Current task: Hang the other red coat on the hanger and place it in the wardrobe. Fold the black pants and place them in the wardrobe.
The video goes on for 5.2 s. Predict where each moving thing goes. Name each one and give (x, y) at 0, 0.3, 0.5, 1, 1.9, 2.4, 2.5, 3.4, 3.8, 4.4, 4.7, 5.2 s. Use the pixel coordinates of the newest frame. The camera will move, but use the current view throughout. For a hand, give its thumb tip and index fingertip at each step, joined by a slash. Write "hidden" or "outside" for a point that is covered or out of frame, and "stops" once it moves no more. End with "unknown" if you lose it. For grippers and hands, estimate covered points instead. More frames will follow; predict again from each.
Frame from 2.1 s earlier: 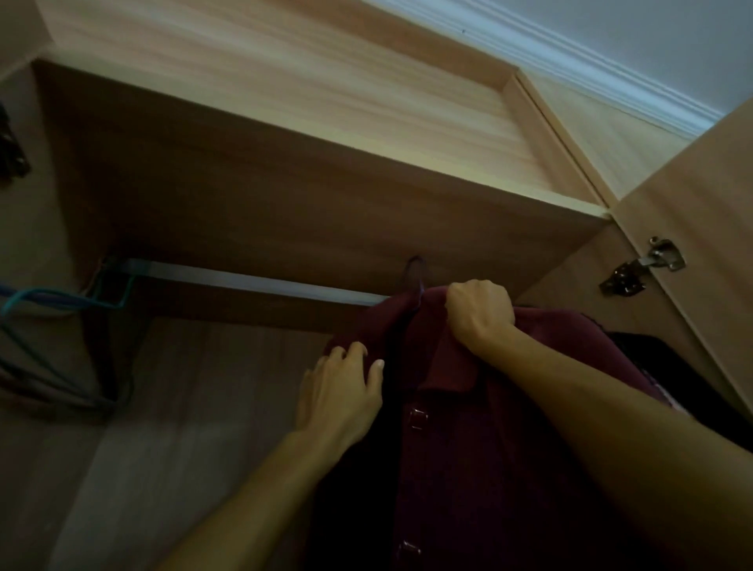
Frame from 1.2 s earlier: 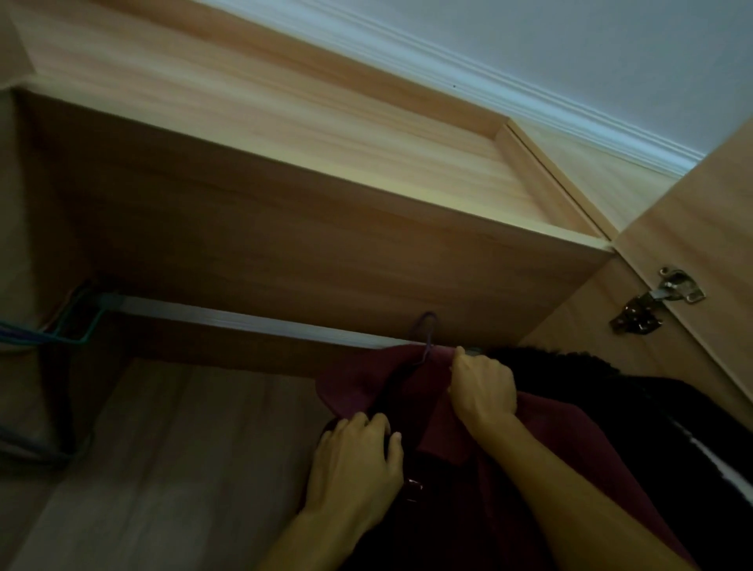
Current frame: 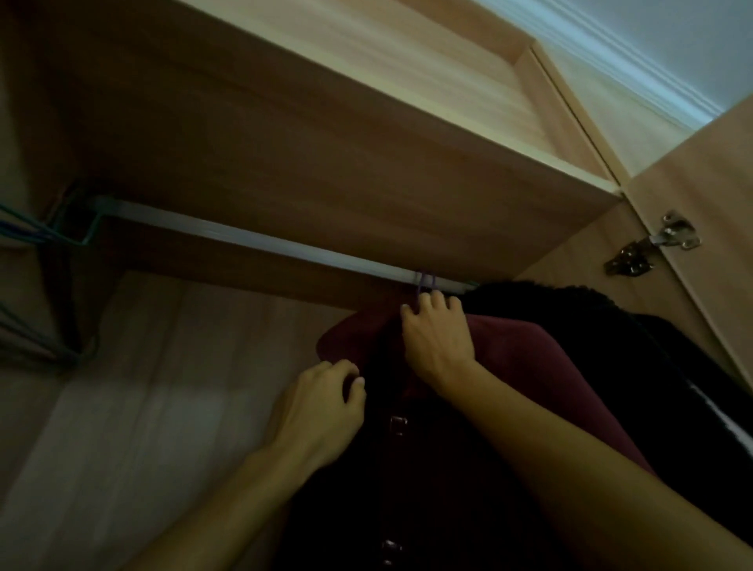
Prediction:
dark red coat on a hanger: (459, 441) (442, 497) (442, 497) (442, 497) (442, 497) (442, 497) (442, 497) hidden hidden hidden hidden hidden
left hand: (360, 368)/(363, 363) (316, 403)/(318, 386) (291, 469)/(300, 438) outside unknown
right hand: (407, 329)/(409, 310) (359, 371)/(363, 347) (351, 420)/(356, 386) outside unknown

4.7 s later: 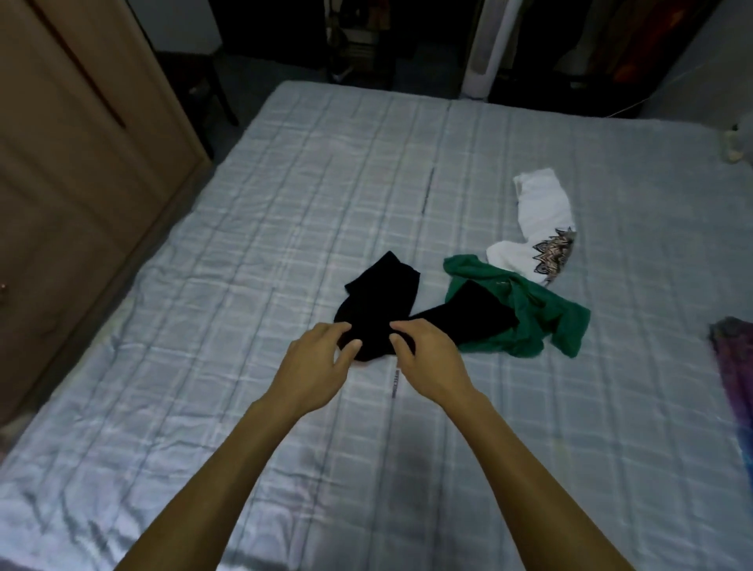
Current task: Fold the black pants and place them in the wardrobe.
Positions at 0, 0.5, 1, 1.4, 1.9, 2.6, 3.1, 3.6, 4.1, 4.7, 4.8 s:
black pants: (400, 313) (400, 313) (386, 331) (390, 320) (372, 282) (383, 319) (388, 367) (422, 399) (396, 333) (457, 176) (460, 143)
left hand: (357, 339)/(347, 321) (359, 272)/(353, 270) (369, 286)/(359, 273) (365, 284)/(352, 281) (337, 230)/(331, 250) (321, 172)/(341, 168) (259, 280)/(292, 269) (280, 435)/(306, 291) (209, 238)/(212, 229) outside outside
right hand: (394, 335)/(392, 323) (375, 273)/(378, 269) (380, 270)/(391, 251) (379, 260)/(376, 260) (382, 217)/(385, 222) (487, 333)/(476, 339) (534, 351)/(532, 349) (565, 435)/(617, 303) (597, 319)/(613, 307) outside outside

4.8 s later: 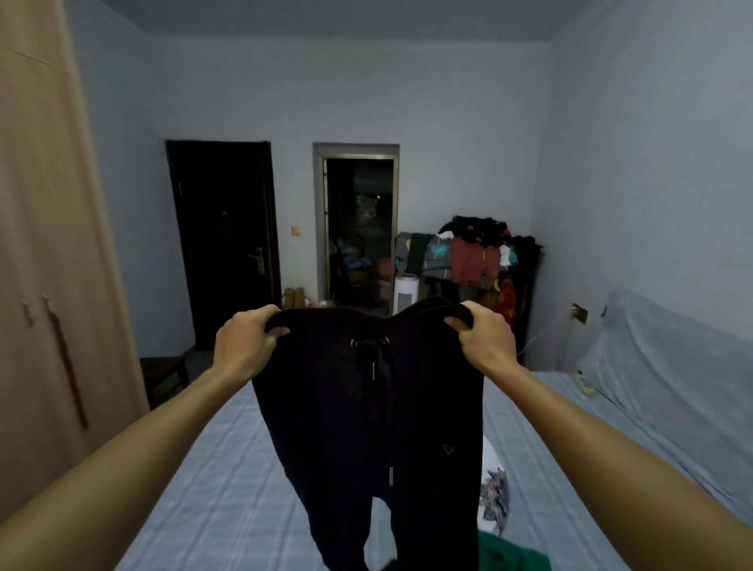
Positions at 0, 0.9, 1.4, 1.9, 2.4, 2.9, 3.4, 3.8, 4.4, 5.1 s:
black pants: (376, 426) (320, 337) outside outside outside outside outside outside outside outside
left hand: (287, 325)/(285, 319) (224, 241)/(221, 237) outside unknown
right hand: (448, 314)/(452, 320) (404, 251)/(404, 244) outside outside outside outside outside outside outside (318, 557)/(319, 548)

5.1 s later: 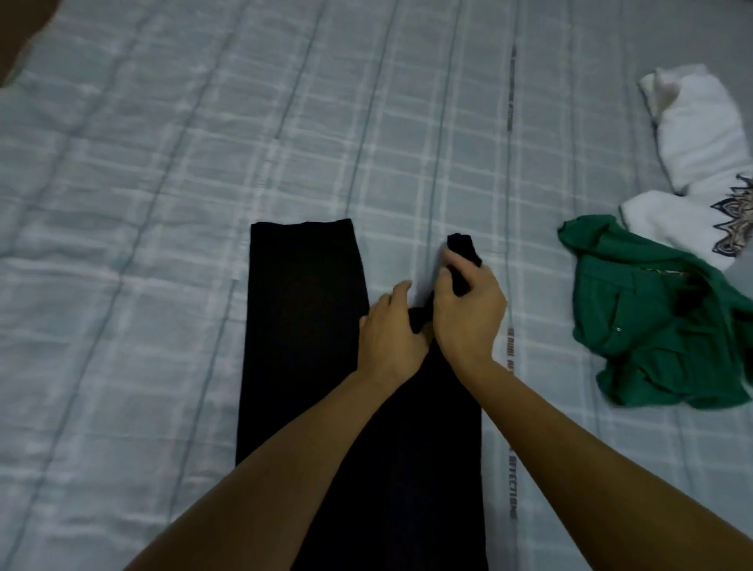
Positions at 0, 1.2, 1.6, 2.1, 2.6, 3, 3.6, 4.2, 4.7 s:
black pants: (371, 424) (331, 392) (335, 437) (336, 507) outside outside outside outside outside
left hand: (432, 318)/(412, 279) (271, 244)/(271, 228) (286, 381)/(282, 350) outside outside outside outside outside outside
right hand: (448, 269)/(447, 252) (348, 265)/(353, 269) (333, 290)/(358, 271) (351, 485)/(359, 463) (391, 554)/(386, 550) outside outside outside outside

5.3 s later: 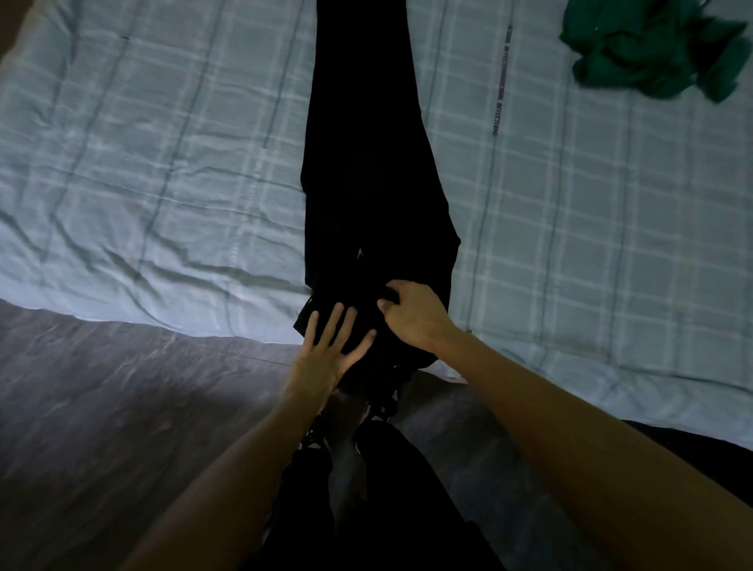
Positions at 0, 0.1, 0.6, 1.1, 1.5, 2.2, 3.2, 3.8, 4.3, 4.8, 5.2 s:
black pants: (374, 206) (373, 212) (373, 214) (373, 205) (371, 195) (370, 224) (371, 165) (367, 171) (373, 117) stops
left hand: (336, 390)/(362, 322) (343, 397)/(359, 336) (340, 362)/(358, 324) (354, 406)/(359, 313) (327, 375)/(326, 349) (318, 409)/(340, 352) (355, 323)/(356, 275) (355, 307)/(356, 306) (365, 206)/(363, 158) (351, 194)/(365, 181) (337, 73)/(352, 66)
right hand: (381, 297)/(375, 296) (379, 299)/(375, 297) (398, 381)/(375, 316) (394, 345)/(382, 318) (395, 356)/(392, 343) (412, 409)/(388, 380) (382, 305)/(385, 258) (395, 300)/(391, 296) (386, 199)/(382, 155) (389, 202)/(391, 187) (409, 84)/(402, 58)

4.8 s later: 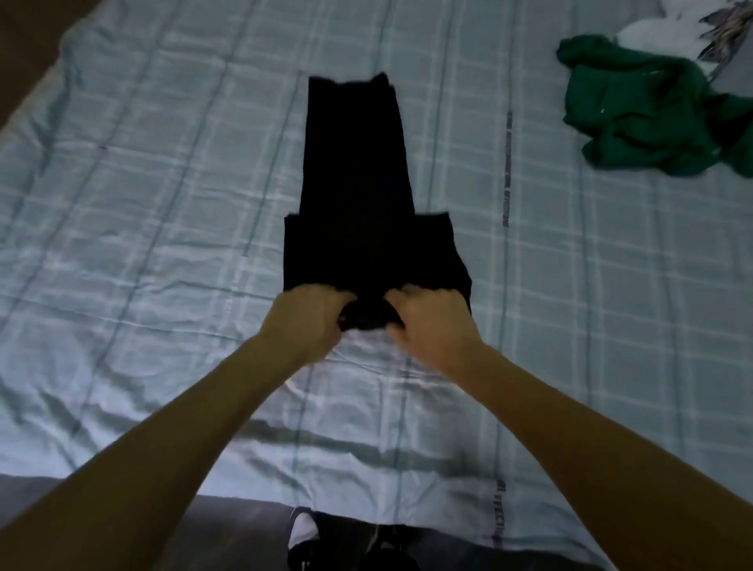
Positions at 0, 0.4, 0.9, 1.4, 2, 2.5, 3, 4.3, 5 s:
black pants: (367, 224) (360, 234) (366, 218) (355, 161) (358, 171) (358, 171) (358, 148) hidden hidden
left hand: (344, 315)/(360, 296) (319, 198)/(338, 186) (354, 313)/(350, 238) (316, 194)/(337, 136) (342, 165)/(335, 137) (357, 240)/(345, 186) (339, 201)/(342, 158) unknown
right hand: (389, 322)/(391, 303) (406, 207)/(396, 177) (384, 299)/(381, 233) (381, 191)/(371, 134) (350, 158)/(355, 132) (353, 226)/(365, 168) (367, 182)/(362, 138) unknown

